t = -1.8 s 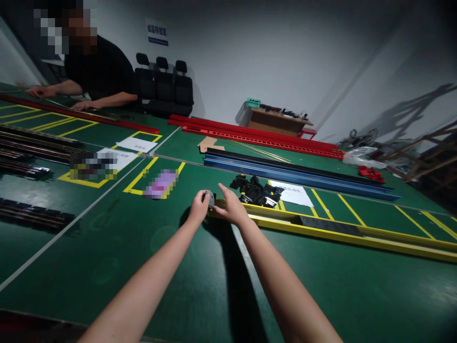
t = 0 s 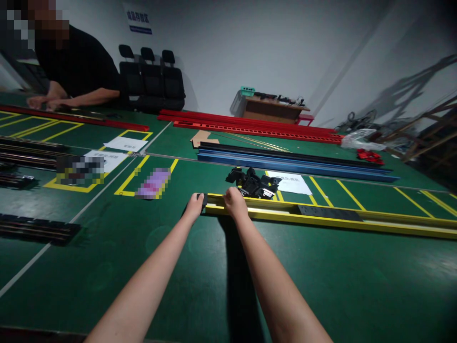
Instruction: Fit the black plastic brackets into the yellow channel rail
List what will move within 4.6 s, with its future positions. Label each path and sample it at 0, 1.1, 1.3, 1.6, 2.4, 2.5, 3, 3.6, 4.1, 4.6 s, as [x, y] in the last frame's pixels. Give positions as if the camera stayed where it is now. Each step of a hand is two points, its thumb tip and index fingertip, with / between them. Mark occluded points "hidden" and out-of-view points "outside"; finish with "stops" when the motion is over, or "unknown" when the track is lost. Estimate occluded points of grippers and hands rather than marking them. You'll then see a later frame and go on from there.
black plastic bracket: [205, 200] [212, 201] [213, 201] [211, 200] [211, 201] [213, 201] [212, 201] [213, 200] [218, 201] [222, 200]
right hand: [227, 197]/[227, 197] [221, 193]/[222, 190] [218, 198]/[220, 195] [210, 201]/[216, 196] [209, 200]/[216, 197] [207, 202]/[221, 197] [211, 201]/[221, 197] [213, 202]/[222, 197] [213, 203]/[225, 194] [217, 203]/[225, 194]

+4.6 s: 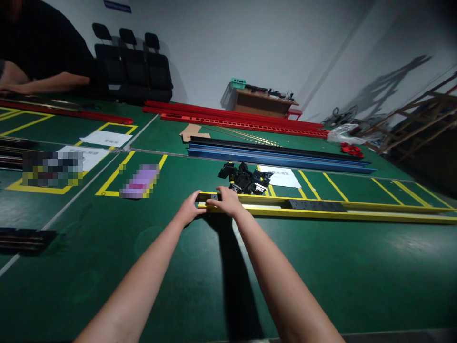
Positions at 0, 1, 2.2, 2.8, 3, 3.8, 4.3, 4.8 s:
black plastic bracket: [215, 197] [217, 198] [220, 197] [221, 197] [221, 196] [225, 198] stops
right hand: [209, 201]/[218, 191] [213, 200]/[221, 191] [217, 199]/[222, 190] [218, 199]/[222, 189] [219, 199]/[222, 188] [220, 199]/[230, 192] stops

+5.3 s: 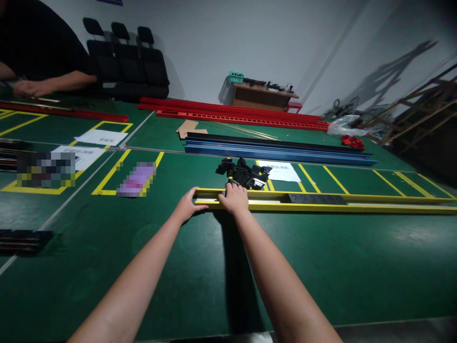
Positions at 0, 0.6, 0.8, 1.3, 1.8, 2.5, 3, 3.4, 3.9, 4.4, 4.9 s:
black plastic bracket: [224, 193] [227, 194] [228, 194] [229, 194] [230, 194] [232, 194] [235, 194] stops
right hand: [221, 194]/[228, 189] [221, 197]/[231, 188] [223, 196]/[232, 188] [223, 195]/[231, 188] [222, 194]/[232, 187] [226, 195]/[232, 186] [231, 195]/[237, 191] [233, 193]/[241, 190] [233, 193]/[244, 188] [229, 197]/[241, 193] [233, 195]/[241, 193]

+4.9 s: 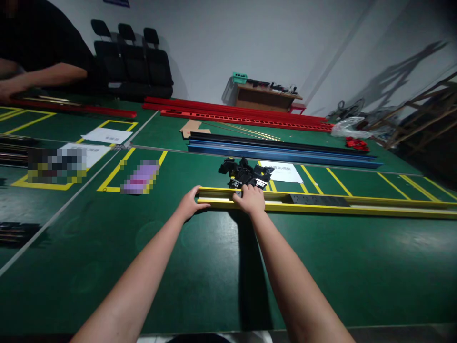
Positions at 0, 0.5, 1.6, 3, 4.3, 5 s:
black plastic bracket: [239, 193] [240, 194] [240, 194] [246, 195] [251, 194] [251, 195]
right hand: [235, 194]/[243, 193] [236, 195]/[243, 193] [238, 194]/[242, 193] [241, 195]/[248, 193] [245, 195]/[256, 190] [245, 194]/[255, 192]

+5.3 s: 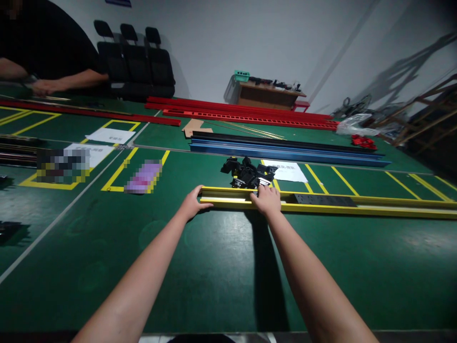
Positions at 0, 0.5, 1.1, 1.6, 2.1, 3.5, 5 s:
black plastic bracket: [256, 194] [256, 194] [257, 194] [258, 194] [261, 194] [294, 198] [303, 198]
left hand: [212, 205]/[206, 187] [212, 205]/[206, 187] [213, 205]/[206, 187] [213, 205]/[206, 187] [212, 205]/[206, 187] [212, 205]/[206, 187] [232, 172]/[233, 169]
right hand: [252, 193]/[259, 192] [254, 193]/[259, 192] [256, 193]/[259, 192] [257, 193]/[259, 192] [253, 195]/[260, 189] [291, 196]/[291, 197] [260, 188]/[258, 187]

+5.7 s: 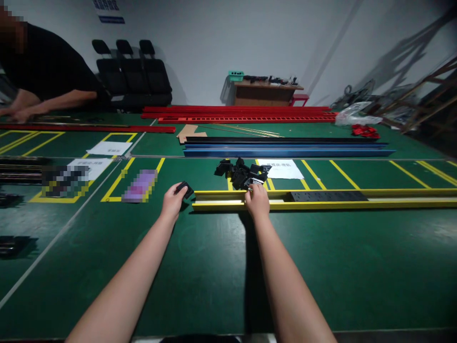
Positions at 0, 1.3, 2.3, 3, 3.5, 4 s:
black plastic bracket: [185, 191] [190, 201] [190, 201] [190, 202] [192, 199] [198, 198]
left hand: [187, 187]/[184, 183] [190, 191]/[191, 194] [192, 193]/[193, 196] [192, 193]/[193, 196] [189, 191]/[191, 188] [193, 189]/[196, 184]
right hand: [250, 192]/[248, 188] [216, 193]/[222, 194] stops

